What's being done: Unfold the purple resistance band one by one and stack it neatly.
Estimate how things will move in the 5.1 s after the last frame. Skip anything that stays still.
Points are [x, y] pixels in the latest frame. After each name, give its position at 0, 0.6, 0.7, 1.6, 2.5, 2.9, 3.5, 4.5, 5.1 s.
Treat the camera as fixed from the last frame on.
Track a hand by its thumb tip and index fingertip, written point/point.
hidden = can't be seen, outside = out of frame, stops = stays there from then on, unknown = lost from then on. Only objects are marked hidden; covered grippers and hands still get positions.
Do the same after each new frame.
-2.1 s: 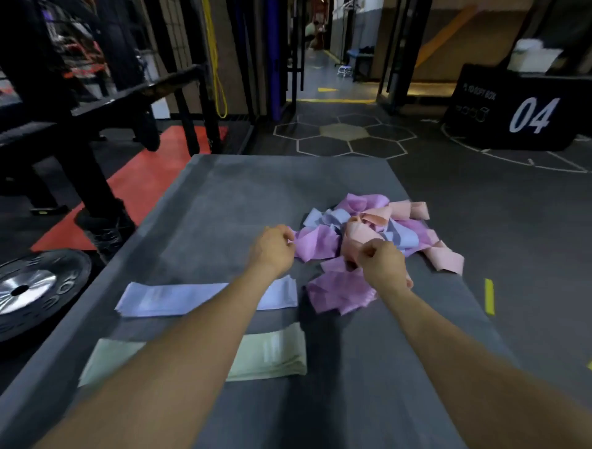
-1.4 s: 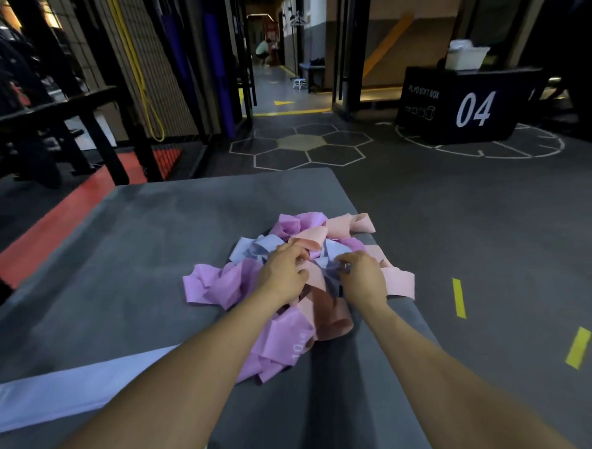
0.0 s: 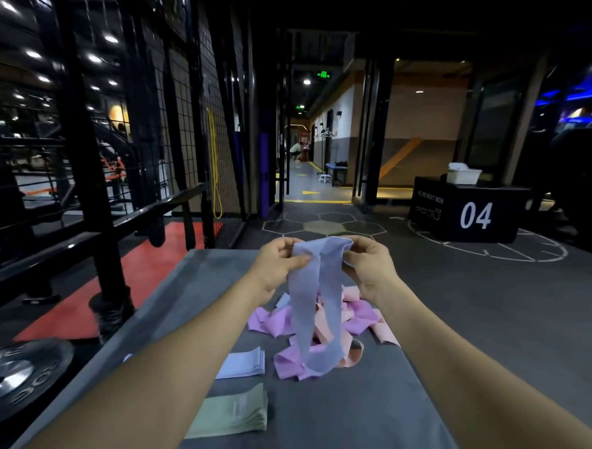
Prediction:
light blue resistance band: [313, 296] [306, 331] [305, 333] [238, 308] [185, 352] [181, 360] [182, 363] stops
left hand: [310, 258]/[305, 246] [318, 251]/[312, 250] [313, 252]/[308, 253] [239, 303]/[229, 312] [134, 352]/[131, 354] [126, 351]/[126, 351] [121, 363]/[122, 363] [137, 363]/[144, 358] [128, 362]/[138, 354]
right hand: [344, 255]/[335, 245] [314, 260]/[312, 253] [310, 262]/[310, 260] [297, 279]/[292, 279] [272, 334]/[274, 333] [263, 346]/[267, 349] [264, 351]/[270, 351] [247, 354]/[248, 348] [262, 360]/[257, 355]

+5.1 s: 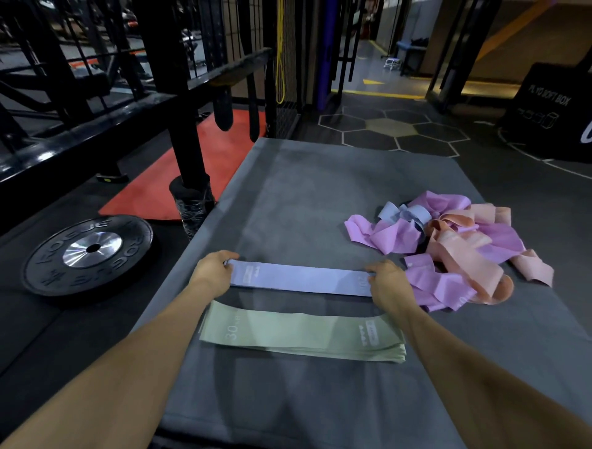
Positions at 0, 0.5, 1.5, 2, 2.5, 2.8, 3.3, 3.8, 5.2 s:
light blue resistance band: [301, 278] [311, 279] [305, 291] stops
light blue resistance band: [404, 214] [404, 214] [404, 214] [401, 217] [391, 213] [410, 194] [421, 194] [446, 180] [478, 279]
left hand: [225, 261]/[232, 252] [272, 270]/[270, 245] [347, 263]/[346, 243] [406, 222]/[403, 210] [402, 215]/[398, 201] [429, 206]/[422, 194] [458, 166]/[453, 169] [522, 119]/[527, 125] [487, 270]/[517, 240]
right hand: [376, 280]/[365, 272] [349, 294]/[357, 262] [397, 262]/[395, 246] [434, 216]/[439, 210] [424, 207]/[419, 203] [446, 182]/[459, 185] [483, 140]/[492, 142] [559, 118]/[571, 120] outside/[582, 271]

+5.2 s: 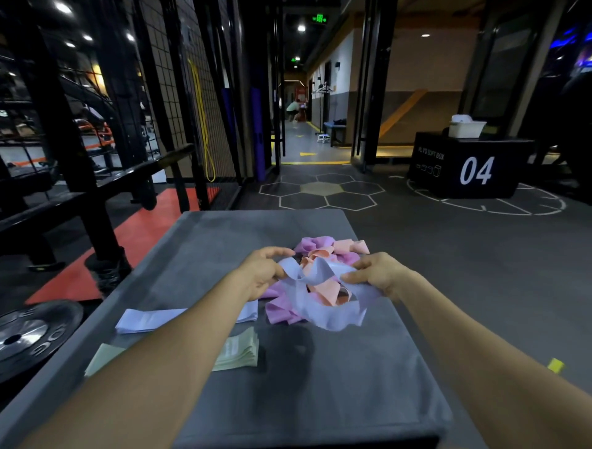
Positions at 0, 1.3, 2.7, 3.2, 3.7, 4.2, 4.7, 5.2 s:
light blue resistance band: [326, 294] [317, 292] [309, 323] [304, 327] [285, 347] [292, 331] [301, 300] [264, 300]
left hand: [281, 280]/[296, 257] [290, 270]/[289, 276] [244, 289]/[248, 288] [229, 301]/[234, 297] [231, 293]/[237, 287] [280, 282]/[275, 272] [292, 305]/[285, 317] [253, 299]/[235, 312]
right hand: [339, 281]/[349, 272] [320, 288]/[343, 297] [359, 342]/[376, 347] [372, 343]/[377, 349] [349, 355]/[350, 355] [289, 284]/[299, 287] [328, 254]/[332, 255] [331, 276]/[329, 267]

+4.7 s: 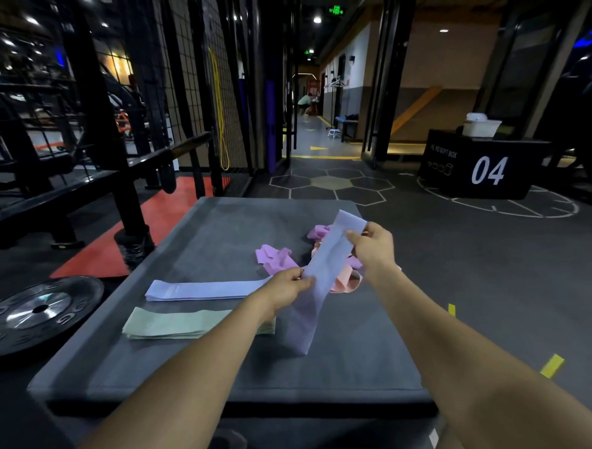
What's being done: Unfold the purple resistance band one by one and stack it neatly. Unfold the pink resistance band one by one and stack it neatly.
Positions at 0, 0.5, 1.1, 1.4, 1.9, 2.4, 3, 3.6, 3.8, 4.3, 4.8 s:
light blue resistance band: [321, 273] [281, 272] [208, 266] [190, 273] [189, 266] [194, 272] [195, 273] [196, 273] [197, 274] [200, 280] [200, 280]
left hand: [312, 279]/[306, 288] [277, 270]/[261, 280] [221, 271]/[202, 279] [193, 300]/[186, 298] [151, 272]/[147, 275] [156, 279]/[153, 281] [159, 285]/[153, 285] [155, 287]/[149, 286] [155, 289]/[150, 287] [204, 266]/[203, 260] [280, 265]/[284, 258]
right hand: [347, 233]/[350, 235] [348, 254]/[346, 246] [300, 248]/[302, 248] [290, 255]/[290, 260] [275, 269]/[273, 268] [270, 275]/[270, 276] [276, 280]/[277, 283] [274, 283]/[281, 282] [273, 283]/[280, 282] [287, 273]/[288, 273] [317, 264]/[316, 264]

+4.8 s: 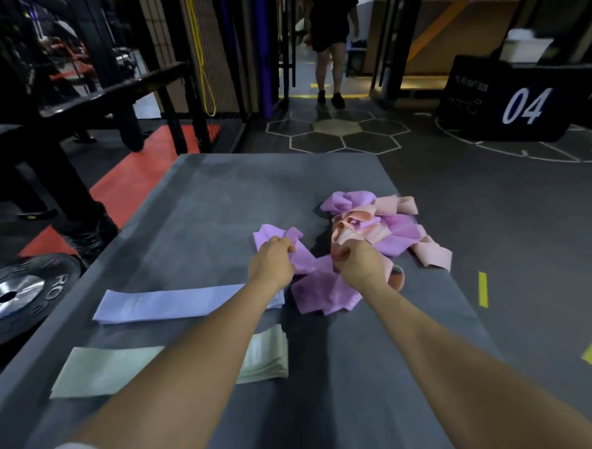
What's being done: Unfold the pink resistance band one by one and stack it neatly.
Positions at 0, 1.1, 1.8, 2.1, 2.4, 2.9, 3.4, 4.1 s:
purple resistance band: [291, 248] [333, 230] [356, 294] [365, 299] [367, 317] [384, 317] [396, 316] [401, 288]
left hand: [288, 259]/[292, 247] [342, 172]/[347, 191] [349, 247]/[345, 234] [341, 243]/[336, 260] [349, 247]/[349, 236] [365, 245]/[371, 230] [375, 228]/[379, 230] [388, 246]/[387, 231]
right hand: [341, 257]/[339, 255] [345, 230]/[351, 200] [402, 233]/[394, 239] [402, 237]/[405, 256] [411, 260]/[415, 275] [419, 262]/[398, 256] [390, 235]/[385, 248] [399, 216]/[395, 220]

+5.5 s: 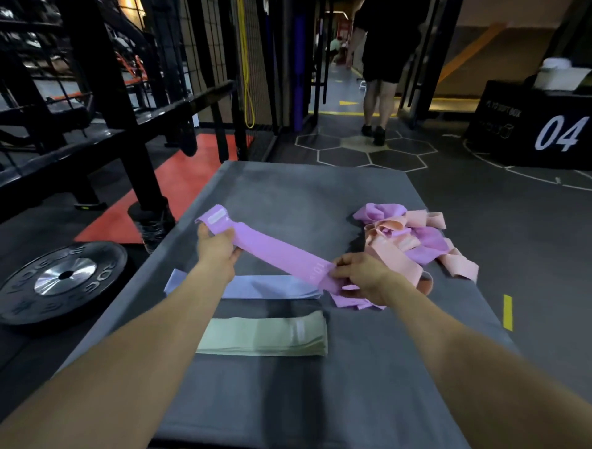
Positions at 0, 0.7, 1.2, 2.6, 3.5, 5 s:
purple resistance band: [273, 251] [260, 249] [258, 262] stops
purple resistance band: [355, 299] [355, 299] [355, 299] [355, 299] [379, 285] [438, 307]
left hand: [231, 232]/[217, 214] [197, 242]/[196, 237] [193, 247]/[191, 250] [325, 264]/[328, 260] [374, 277]/[373, 275] [423, 236]/[433, 252]
right hand: [333, 277]/[333, 275] [326, 243]/[325, 245] [320, 253]/[321, 254] [390, 268]/[383, 267] [401, 271]/[397, 272] [434, 230]/[451, 234]

